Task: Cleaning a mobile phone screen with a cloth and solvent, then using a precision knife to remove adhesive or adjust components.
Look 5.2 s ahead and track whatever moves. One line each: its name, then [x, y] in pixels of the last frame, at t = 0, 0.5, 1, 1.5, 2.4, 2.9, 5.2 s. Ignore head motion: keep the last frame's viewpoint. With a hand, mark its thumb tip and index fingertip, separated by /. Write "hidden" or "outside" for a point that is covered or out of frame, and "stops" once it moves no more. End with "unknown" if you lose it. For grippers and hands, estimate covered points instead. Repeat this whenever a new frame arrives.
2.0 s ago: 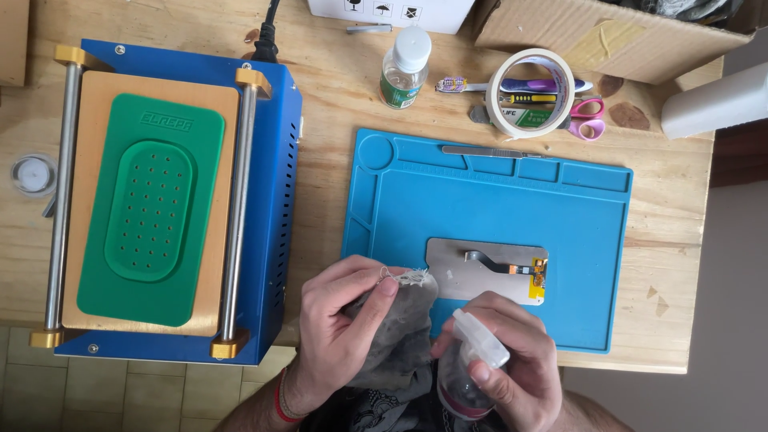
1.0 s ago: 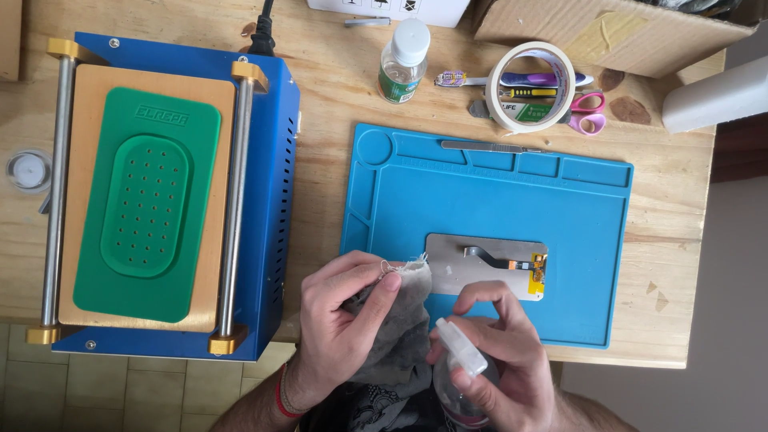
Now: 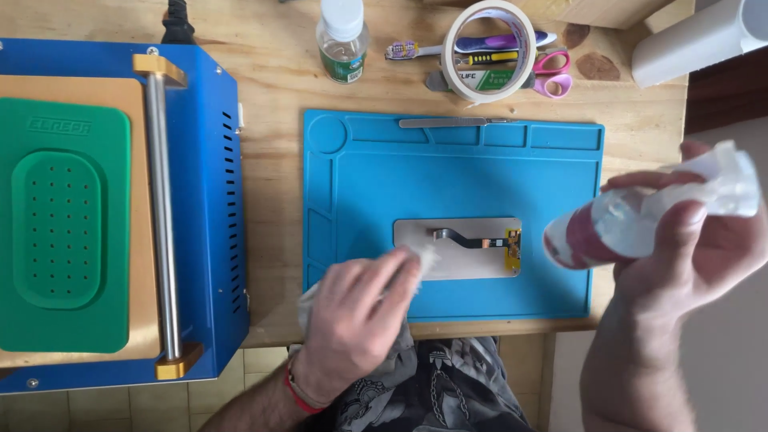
clear spray bottle with pink label: [642, 222] [632, 114] [637, 112] [644, 111] [673, 100] [665, 61] [644, 76]
grey cleaning cloth: [372, 300] [371, 301] [373, 305] [381, 299] [403, 293] [407, 307] [429, 303]
left hand: [424, 278]/[414, 259] [447, 281]/[422, 239] [488, 365]/[430, 268] [483, 338]/[434, 238] [472, 334]/[426, 251] [476, 352]/[425, 270] [512, 349]/[469, 261]
right hand: [688, 204]/[673, 164] [633, 91]/[654, 44] [630, 100]/[661, 45] [646, 101]/[676, 48] [729, 75]/[714, 63] [699, 40]/[708, 23] [684, 60]/[683, 35]

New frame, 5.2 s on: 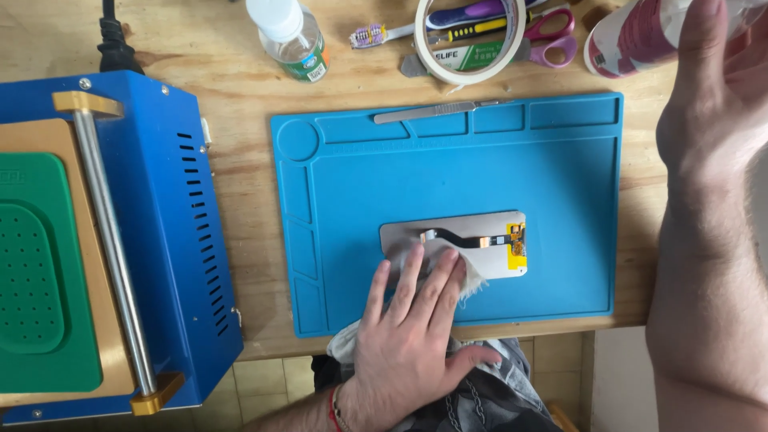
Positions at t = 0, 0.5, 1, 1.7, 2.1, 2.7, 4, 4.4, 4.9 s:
clear spray bottle with pink label: [648, 30] hidden hidden [664, 23] [651, 24] [683, 6] stops
grey cleaning cloth: [414, 312] [407, 316] [422, 321] [415, 324] [400, 334] [386, 336] [387, 368] outside [525, 409]
phone screen with flex cable: [454, 248] [454, 248] [454, 248] [454, 248] [454, 248] [442, 255] [443, 263] stops
left hand: [505, 361]/[458, 263] [434, 324]/[392, 261] [481, 363]/[409, 270] [472, 366]/[410, 281] [447, 371]/[393, 293] [407, 347]/[379, 292] [384, 349]/[379, 335] outside [471, 407]/[499, 354]

